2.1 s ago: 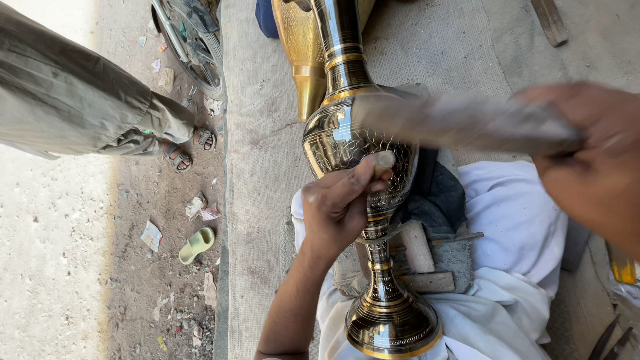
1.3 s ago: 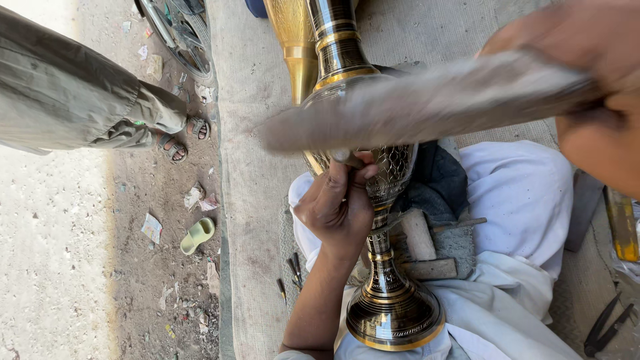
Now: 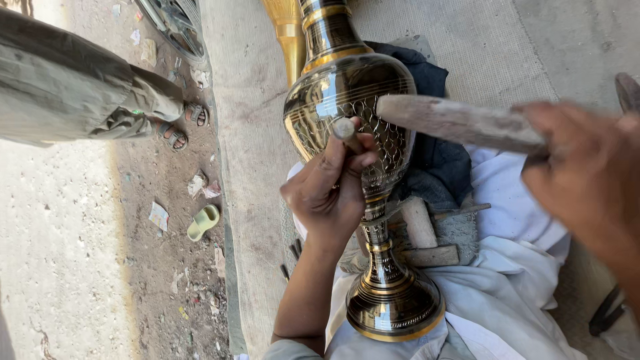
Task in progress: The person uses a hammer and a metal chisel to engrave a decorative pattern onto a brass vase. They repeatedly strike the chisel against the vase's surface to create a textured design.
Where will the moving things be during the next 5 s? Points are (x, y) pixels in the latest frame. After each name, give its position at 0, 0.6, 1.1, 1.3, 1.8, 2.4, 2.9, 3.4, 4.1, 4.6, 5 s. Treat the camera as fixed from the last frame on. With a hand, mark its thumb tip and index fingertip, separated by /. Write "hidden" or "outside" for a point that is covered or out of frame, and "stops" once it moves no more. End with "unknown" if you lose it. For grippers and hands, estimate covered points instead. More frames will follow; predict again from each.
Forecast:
wooden mallet stick: (465, 123) (588, 177) (450, 128) (437, 85) (590, 82) (455, 86) (439, 100) (458, 109) (454, 101) (617, 221) (602, 218)
small metal chisel: (349, 136) (429, 146) (349, 127) (346, 125) (428, 123) (206, 101) (248, 87) (339, 133) (387, 157) (430, 178) (436, 184)
left hand: (356, 145)/(353, 119) (364, 170)/(416, 136) (354, 143)/(353, 118) (356, 141)/(341, 115) (371, 149)/(419, 116) (238, 102)/(212, 82) (261, 87)/(247, 67) (354, 153)/(338, 123) (365, 157)/(364, 132) (363, 176)/(425, 163) (374, 179)/(425, 175)
right hand: (529, 144)/(521, 103) (534, 164)/(554, 151) (493, 146)/(492, 120) (518, 91)/(496, 63) (546, 131)/(566, 106) (427, 147)/(453, 130) (421, 142)/(421, 132) (481, 157)/(501, 117) (566, 100)/(528, 58) (524, 194)/(549, 191) (507, 200)/(531, 192)

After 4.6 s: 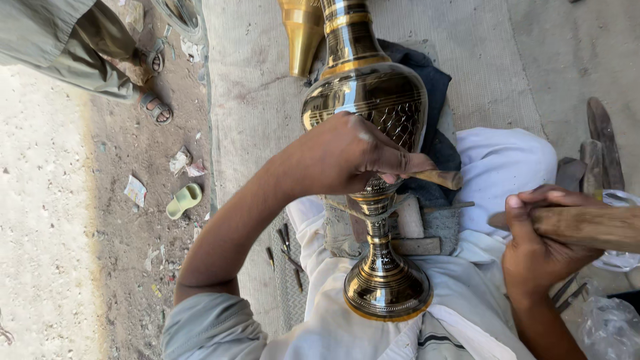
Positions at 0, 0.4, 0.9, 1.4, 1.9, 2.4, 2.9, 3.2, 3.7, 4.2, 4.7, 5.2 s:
wooden mallet stick: (580, 226) (567, 223) (567, 181) (504, 173) (524, 87) (569, 197) (568, 183) (508, 148) (471, 110) outside (548, 40) (634, 21)
small metal chisel: (430, 176) (435, 181) (445, 167) (439, 164) (399, 115) (441, 157) (450, 158) (436, 139) (373, 91) (356, 89) (425, 90) (422, 98)
left hand: (368, 168)/(428, 162) (378, 172)/(426, 172) (403, 169)/(447, 157) (380, 152)/(428, 150) (374, 142)/(395, 106) (375, 161)/(439, 144) (398, 156)/(442, 150) (377, 150)/(428, 128) (372, 123)/(375, 79) (368, 112)/(355, 78) (379, 121)/(413, 83) (368, 133)/(412, 88)
right hand: (506, 197)/(527, 196) (491, 201)/(512, 196) (481, 190)/(507, 174) (488, 187)/(511, 174) (522, 108)/(542, 80) (498, 187)/(526, 181) (485, 179)/(514, 163) (508, 174)/(528, 160) (490, 148)/(497, 121) (513, 39)/outside (520, 98)/(539, 85) (520, 92)/(544, 55)

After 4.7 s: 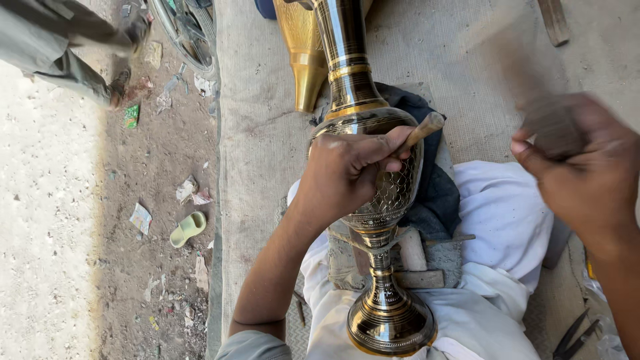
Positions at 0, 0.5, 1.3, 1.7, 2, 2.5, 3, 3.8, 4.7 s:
wooden mallet stick: (530, 90) (601, 79) (505, 139) (486, 68) (463, 15) (607, 5) (588, 48) outside (473, 57)
small metal chisel: (420, 133) (418, 140) (434, 146) (382, 121) (348, 119) (401, 118) (418, 124) (333, 112) (379, 107)
left hand: (379, 159)/(409, 127) (369, 169)/(408, 131) (399, 155)/(428, 143) (368, 152)/(377, 122) (363, 142)/(349, 118) (376, 148)/(395, 116) (381, 145)/(412, 115) (356, 133)/(336, 105) (369, 132)/(376, 111)
right hand: (510, 139)/(525, 128) (507, 136)/(525, 105) (502, 161)/(517, 151) (530, 113)/(527, 85) (508, 44)/(506, 4) (525, 113)/(529, 93) (528, 126)/(548, 98) (469, 3)/outside (541, 82)/(519, 59)

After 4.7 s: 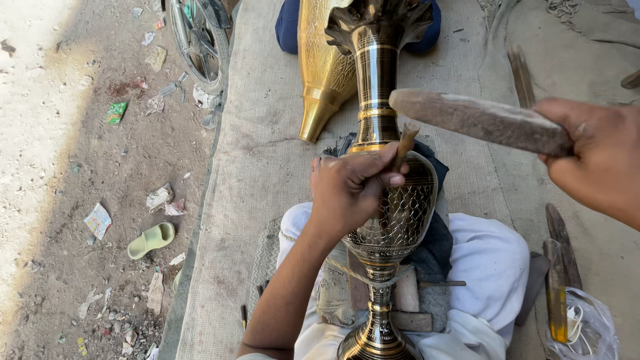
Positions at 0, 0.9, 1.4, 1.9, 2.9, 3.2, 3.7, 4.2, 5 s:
wooden mallet stick: (482, 122) (589, 90) (600, 36) (518, 56) (494, 19) (438, 85) (489, 135) (547, 54) (506, 10)
small metal chisel: (403, 148) (421, 146) (400, 137) (398, 141) (353, 147) (372, 146) (416, 143) (394, 140) (351, 147)
left hand: (389, 169)/(401, 151) (395, 173)/(421, 141) (386, 168)/(398, 135) (381, 172)/(392, 140) (373, 170)/(362, 147) (376, 174)/(375, 145) (401, 172)/(419, 141) (381, 168)/(394, 135) (369, 168)/(359, 144)
right hand: (537, 153)/(520, 131) (520, 161)/(532, 130) (547, 93)/(550, 37) (524, 134)/(506, 112) (474, 75)/(451, 37) (510, 98)/(478, 73) (534, 171)/(522, 133) (529, 135)/(522, 103) (484, 63)/(463, 22)

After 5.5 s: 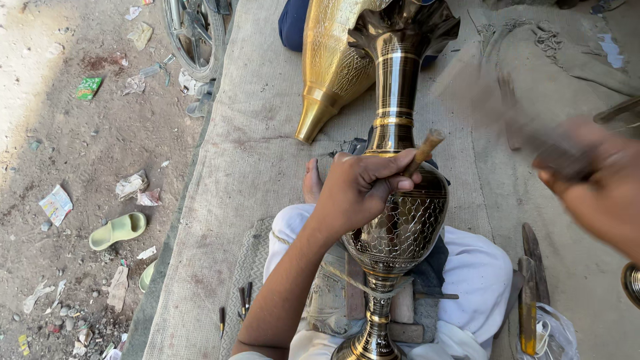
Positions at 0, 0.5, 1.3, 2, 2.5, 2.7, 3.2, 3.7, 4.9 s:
wooden mallet stick: (525, 125) (468, 171) (544, 180) (491, 215) (447, 205) (448, 204) (502, 183) (426, 168) (469, 299)
small metal chisel: (422, 154) (374, 160) (437, 194) (304, 127) (304, 124) (307, 121) (376, 207) (374, 209) (433, 269)
left hand: (396, 180)/(421, 151) (385, 187)/(381, 158) (392, 201)/(434, 185) (324, 136)/(317, 116) (317, 132)/(311, 111) (325, 133)/(316, 108) (384, 222)/(382, 198) (382, 219)/(385, 196) (407, 261)/(428, 267)
right hand: (544, 170)/(536, 143) (531, 191)/(512, 168) (552, 204)/(553, 198) (454, 249)/(468, 227) (420, 234)/(420, 224) (423, 232)/(422, 218) (464, 236)/(490, 210) (509, 204)/(495, 171) (471, 284)/(486, 284)

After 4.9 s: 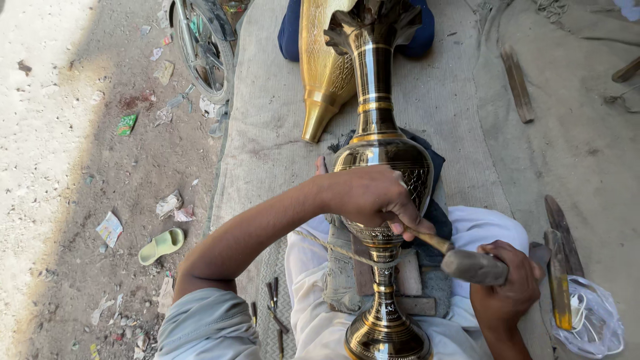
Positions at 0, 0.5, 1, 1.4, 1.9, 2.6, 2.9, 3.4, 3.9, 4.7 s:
wooden mallet stick: (476, 267) (490, 247) (535, 238) (461, 180) (458, 167) (566, 275) (459, 216) (502, 212) (493, 138) (514, 198)
small metal chisel: (428, 237) (437, 223) (434, 212) (390, 175) (405, 182) (437, 224) (438, 204) (437, 198) (407, 165) (443, 186)
left hand: (404, 233)/(424, 235) (412, 226)/(444, 219) (403, 217)/(423, 210) (378, 196)/(390, 170) (385, 200)/(409, 175) (408, 226)/(432, 222) (411, 213)/(444, 200) (399, 203)/(437, 190) (380, 190)/(403, 159) (409, 197)/(443, 181)
right hand: (477, 253)/(491, 251) (484, 244)/(504, 240) (491, 243)/(506, 238) (494, 212)/(494, 175) (507, 181)/(504, 154) (492, 246)/(512, 243) (472, 244)/(485, 228) (498, 226)/(512, 214) (494, 181)/(503, 149) (493, 221)/(508, 205)

